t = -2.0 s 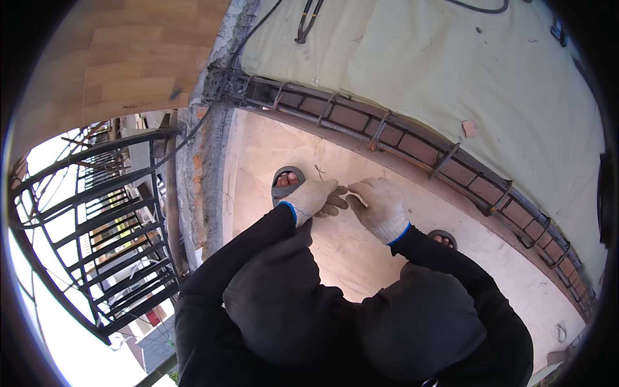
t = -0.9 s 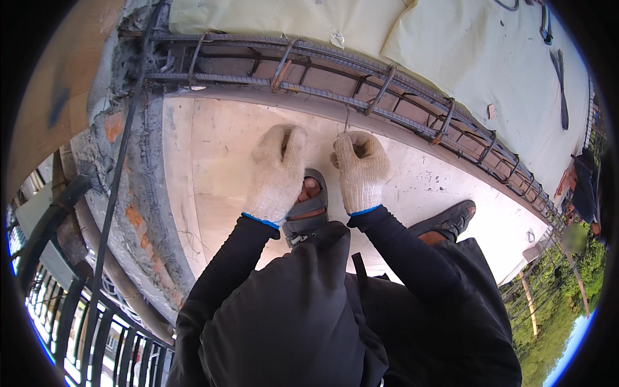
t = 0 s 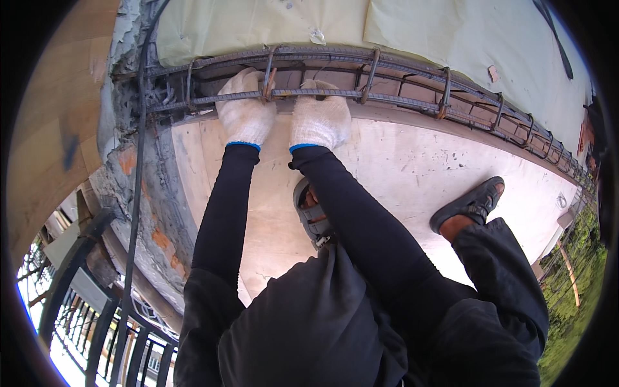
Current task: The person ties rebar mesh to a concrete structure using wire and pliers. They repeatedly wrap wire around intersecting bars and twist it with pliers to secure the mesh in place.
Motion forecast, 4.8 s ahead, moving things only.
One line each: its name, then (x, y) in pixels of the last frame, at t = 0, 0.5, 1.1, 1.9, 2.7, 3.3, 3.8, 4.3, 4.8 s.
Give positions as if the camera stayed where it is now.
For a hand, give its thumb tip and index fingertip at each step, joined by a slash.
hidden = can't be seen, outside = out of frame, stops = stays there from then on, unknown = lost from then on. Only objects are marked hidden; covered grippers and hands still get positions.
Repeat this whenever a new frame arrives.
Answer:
left hand: (267, 85)/(262, 73) (283, 76)/(279, 68) (283, 81)/(275, 74) (290, 65)/(286, 60) (288, 70)/(285, 66) (271, 77)/(265, 74) (263, 105)/(243, 88) (248, 132)/(221, 113) outside
right hand: (308, 83)/(314, 87) (292, 87)/(304, 86) (311, 90)/(318, 86) (317, 94)/(324, 89) (319, 94)/(324, 88) (318, 92)/(324, 87) (318, 91)/(324, 88) (316, 92)/(323, 86) (313, 93)/(319, 86)

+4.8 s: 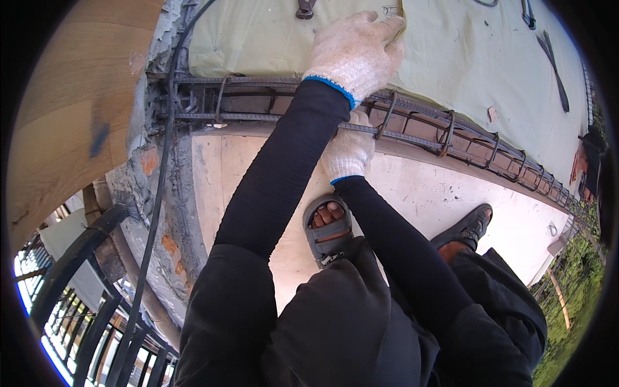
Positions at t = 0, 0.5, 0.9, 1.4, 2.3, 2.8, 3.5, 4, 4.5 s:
left hand: (393, 46)/(381, 24) (289, 149)/(282, 133) (289, 136)/(288, 115) (296, 112)/(296, 106) (308, 91)/(284, 98) (312, 95)/(292, 98) (311, 104)/(306, 103) (325, 107)/(319, 107) (317, 113)/(316, 107)
right hand: (333, 123)/(339, 118) (335, 125)/(341, 121) (337, 117)/(344, 117) (327, 116)/(333, 117) (316, 123)/(323, 116) (318, 122)/(323, 112) (322, 119)/(327, 112) (330, 111)/(334, 111) (325, 103)/(331, 104)

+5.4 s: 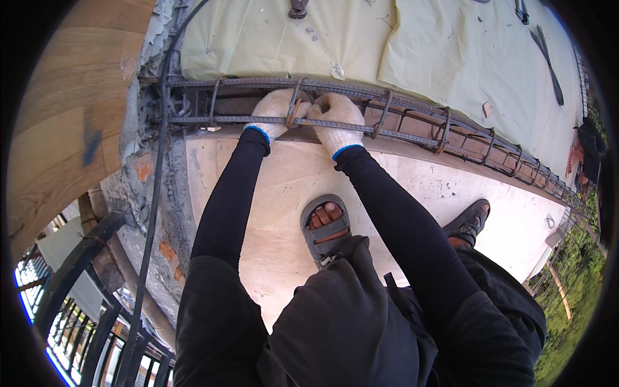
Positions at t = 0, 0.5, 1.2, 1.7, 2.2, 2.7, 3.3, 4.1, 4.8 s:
left hand: (310, 109)/(304, 105) (313, 111)/(302, 108) (314, 104)/(303, 103) (306, 100)/(300, 101) (300, 113)/(300, 108) (304, 105)/(294, 102) (299, 104)/(296, 103) (296, 95)/(288, 104) (294, 98)/(285, 102)

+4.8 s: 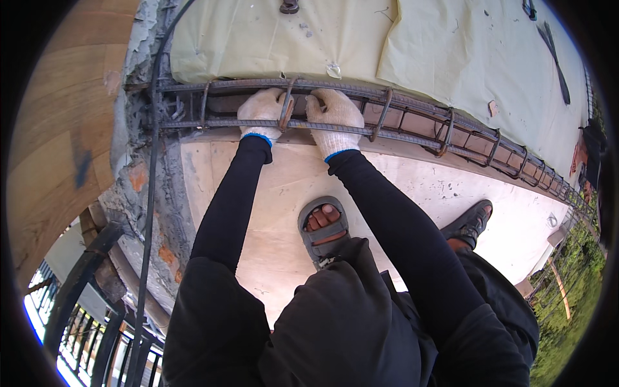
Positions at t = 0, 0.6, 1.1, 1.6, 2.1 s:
left hand: (290, 95)/(282, 99) (290, 96)/(282, 100) (293, 99)/(288, 100) (281, 111)/(287, 98) (286, 111)/(289, 98)
right hand: (311, 98)/(316, 98) (315, 97)/(317, 94) (312, 100)/(317, 101) (310, 134)/(314, 104) (304, 127)/(309, 102)

